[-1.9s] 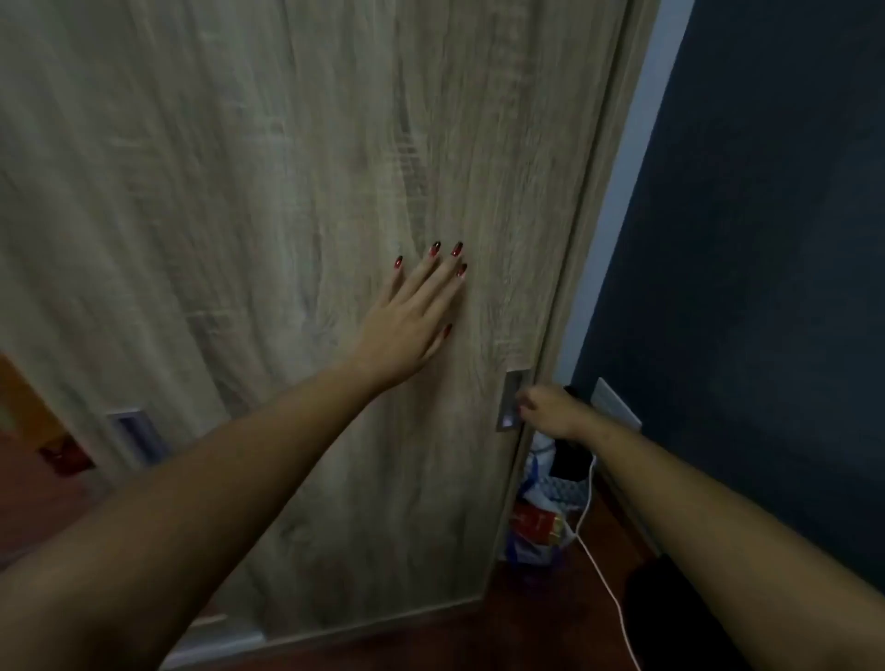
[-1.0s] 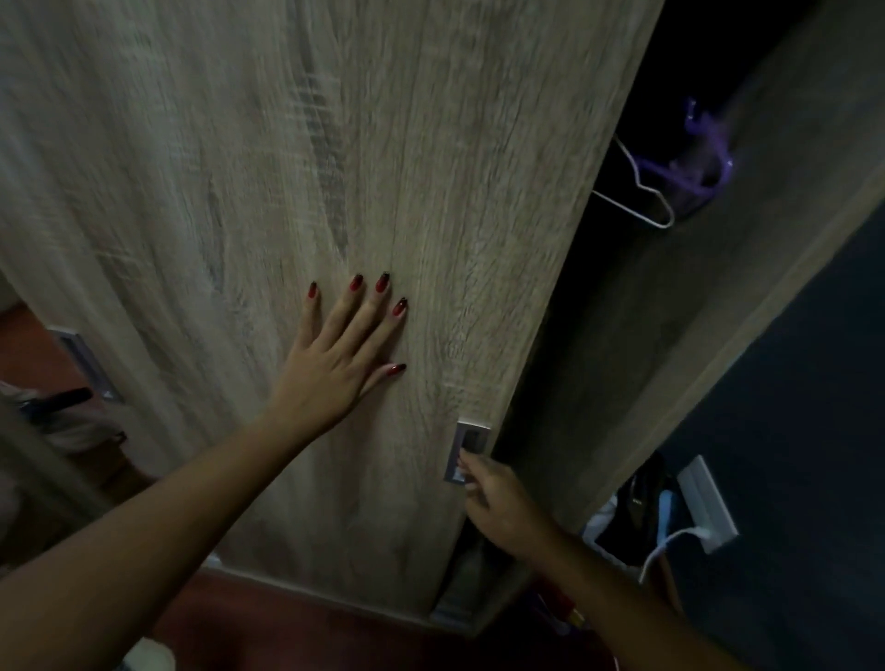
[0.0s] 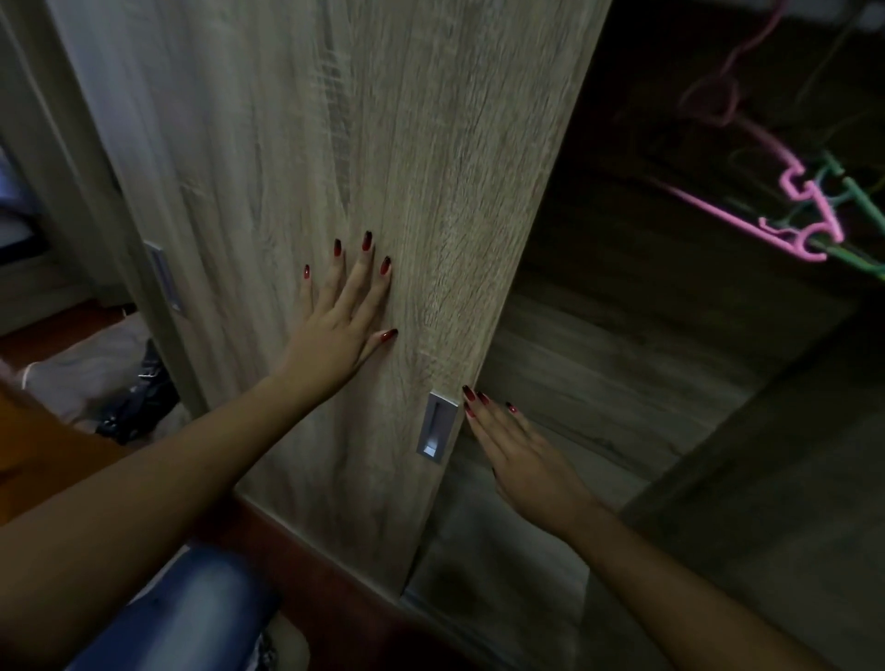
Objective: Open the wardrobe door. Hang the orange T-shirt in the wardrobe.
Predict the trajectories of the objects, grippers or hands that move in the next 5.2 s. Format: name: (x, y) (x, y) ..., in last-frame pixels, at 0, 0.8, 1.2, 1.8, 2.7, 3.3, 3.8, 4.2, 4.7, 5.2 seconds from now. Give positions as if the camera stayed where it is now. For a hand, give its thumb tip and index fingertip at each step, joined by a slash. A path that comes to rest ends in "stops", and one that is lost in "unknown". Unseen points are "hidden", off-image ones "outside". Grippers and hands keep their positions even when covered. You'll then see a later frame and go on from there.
wooden sliding wardrobe door: (311, 270) (301, 259) (327, 288) (263, 99) stops
orange T-shirt: (42, 450) (42, 450) (42, 450) outside hidden hidden outside hidden (866, 392) (767, 324)
pink plastic hanger: (747, 173) (747, 173) (747, 173) (747, 173) (747, 173) (747, 173) (747, 173) (747, 173) (711, 133) (786, 102)
left hand: (391, 328)/(379, 262) (341, 309)/(322, 241) (300, 376)/(266, 323) outside outside outside (503, 294)/(495, 336) (731, 193)/(731, 234) (673, 142)/(687, 171) (622, 125)/(638, 153)
right hand: (500, 468)/(472, 409) (460, 441)/(421, 384) (414, 456)/(395, 406) outside outside (21, 104)/outside (701, 366)/(694, 367) (882, 227)/(878, 199) (771, 177)/(772, 164) (802, 171)/(797, 153)

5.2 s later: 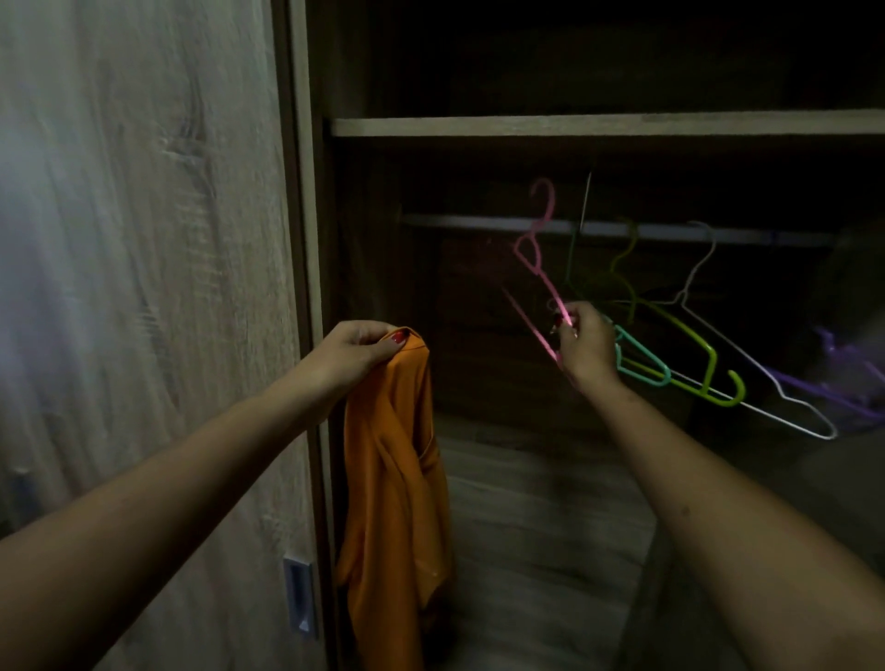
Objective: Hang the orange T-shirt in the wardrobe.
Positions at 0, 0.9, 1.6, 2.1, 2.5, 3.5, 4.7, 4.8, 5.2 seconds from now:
orange T-shirt: (394, 498) (427, 592) (419, 616) (404, 654) (432, 624) (539, 666) outside outside (465, 657)
pink plastic hanger: (536, 284) (539, 291) (496, 434) (461, 407) (504, 480) (553, 462) (526, 498) (511, 487) (469, 466)
left hand: (402, 334)/(421, 348) (444, 384)/(457, 399) (398, 404)/(411, 421) (426, 401)/(436, 423) (363, 408)/(376, 427) (368, 469)/(374, 479) (422, 501)/(427, 508) (399, 494)/(407, 500) (365, 473)/(377, 486)
right hand: (564, 323)/(559, 311) (562, 352)/(552, 348) (547, 457)/(536, 456) (497, 446)/(483, 446) (544, 496)/(531, 488) (574, 441)/(562, 449) (550, 484)/(535, 476) (572, 499)/(561, 492) (609, 516)/(599, 523)

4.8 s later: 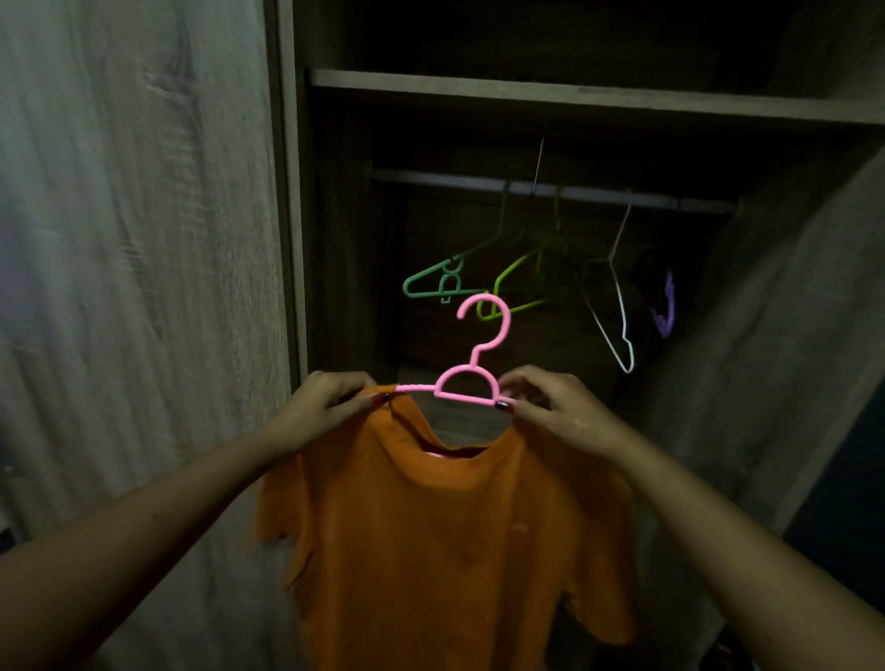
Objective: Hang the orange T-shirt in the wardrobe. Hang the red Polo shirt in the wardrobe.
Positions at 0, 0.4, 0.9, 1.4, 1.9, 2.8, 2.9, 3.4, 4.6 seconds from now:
orange T-shirt: (442, 540) (428, 521) (500, 482) (370, 414) (375, 387) (349, 378) stops
pink plastic hanger: (466, 385) (433, 369) (440, 328) (394, 217) (396, 210) (401, 217) stops
left hand: (376, 395)/(381, 406) (346, 382)/(355, 397) (364, 307)/(374, 289) (314, 297)/(326, 267) (307, 291)/(320, 258) (60, 404)/(75, 370) outside outside outside
right hand: (515, 405)/(507, 401) (542, 415)/(535, 421) (531, 361)/(515, 366) (380, 253)/(368, 264) (377, 244)/(368, 252) (164, 378)/(144, 363) (58, 427)/(30, 418) outside outside

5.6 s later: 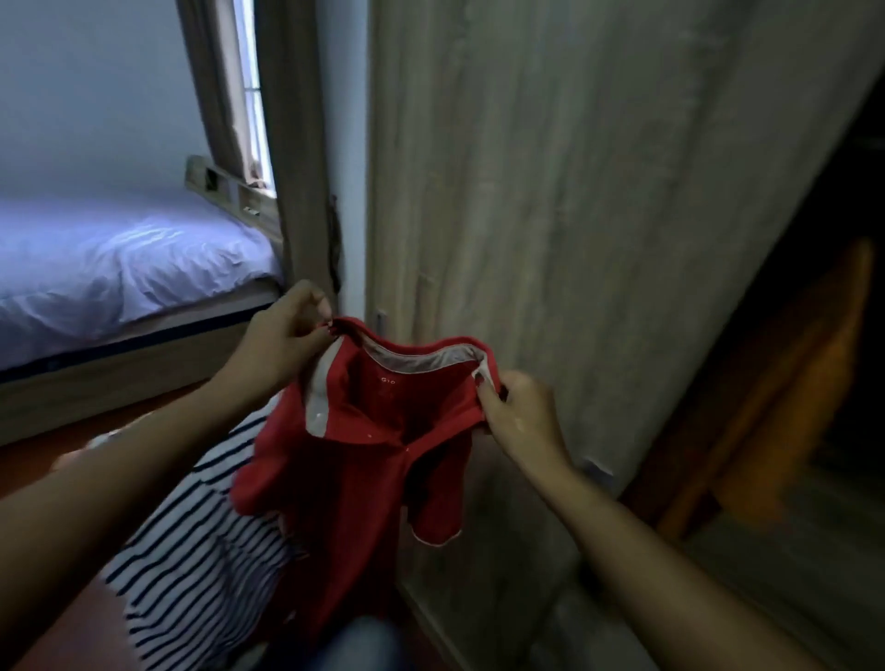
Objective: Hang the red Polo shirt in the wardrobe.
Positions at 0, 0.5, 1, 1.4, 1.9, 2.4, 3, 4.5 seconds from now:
red polo shirt: (366, 457) (861, 611) outside outside outside outside outside outside
left hand: (352, 333)/(342, 324) (722, 367)/(762, 357) outside outside outside outside outside (884, 390)/outside
right hand: (497, 379)/(498, 413) outside outside outside outside outside outside outside

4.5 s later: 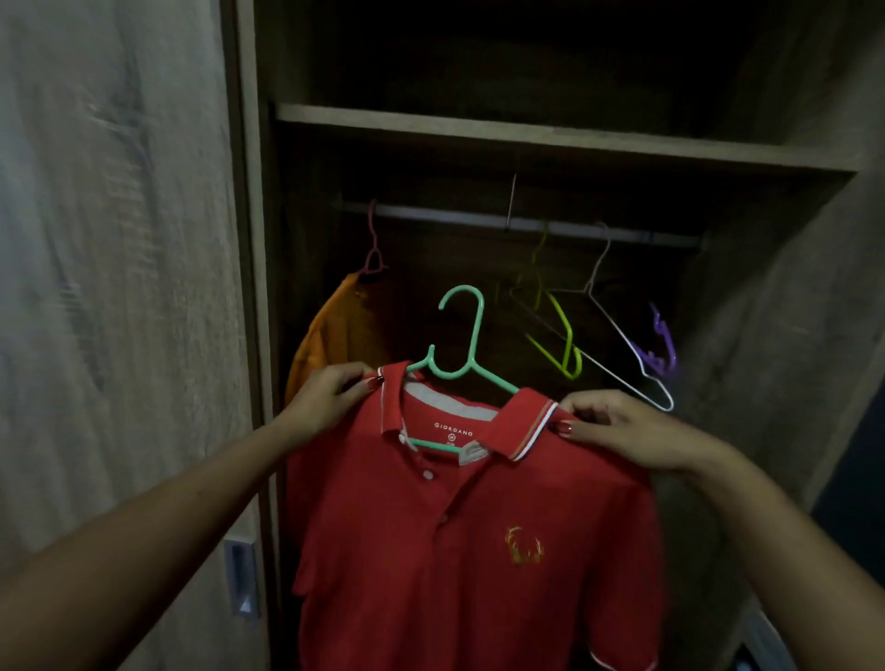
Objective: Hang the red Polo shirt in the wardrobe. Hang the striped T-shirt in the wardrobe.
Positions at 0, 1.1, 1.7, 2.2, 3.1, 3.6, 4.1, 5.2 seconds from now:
red polo shirt: (470, 533) (446, 397) (509, 394) stops
teal plastic hanger: (463, 374) (450, 236) (437, 259) stops
left hand: (378, 383)/(386, 394) (358, 303)/(359, 285) (253, 377)/(260, 352) outside outside outside outside outside
right hand: (556, 428)/(554, 438) (470, 286)/(465, 287) (322, 372)/(313, 338) outside outside outside outside outside

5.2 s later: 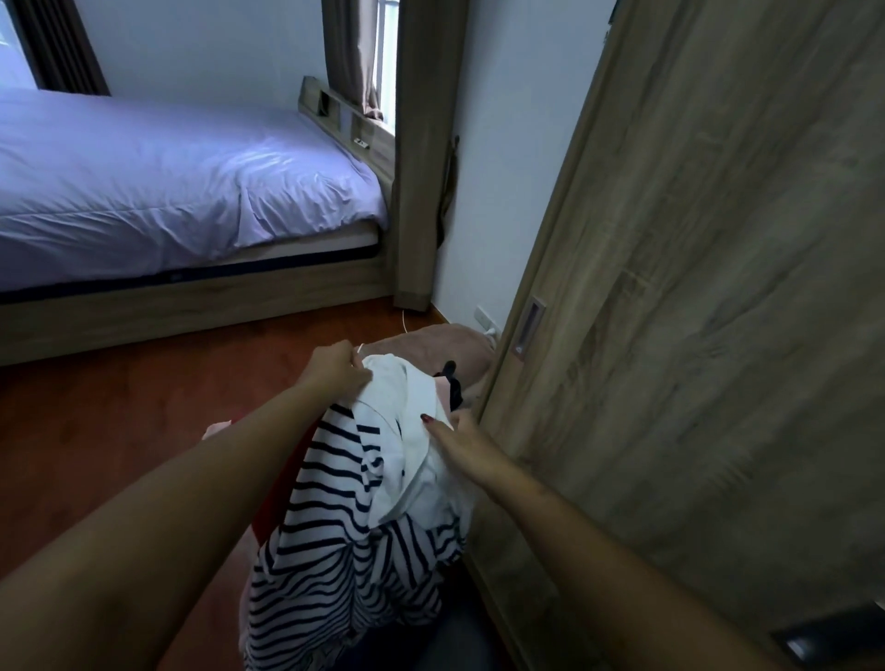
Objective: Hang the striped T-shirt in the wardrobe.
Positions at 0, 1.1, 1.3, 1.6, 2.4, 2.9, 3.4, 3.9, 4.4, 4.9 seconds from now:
black-and-white striped T-shirt: (366, 512) (426, 516) (593, 615) outside hidden hidden outside hidden hidden outside
left hand: (367, 373)/(356, 370) (390, 370)/(393, 352) (434, 422)/(489, 416) (755, 490)/(808, 483) unknown
right hand: (418, 413)/(438, 429) (553, 364)/(536, 359) (739, 345)/(708, 331) outside unknown

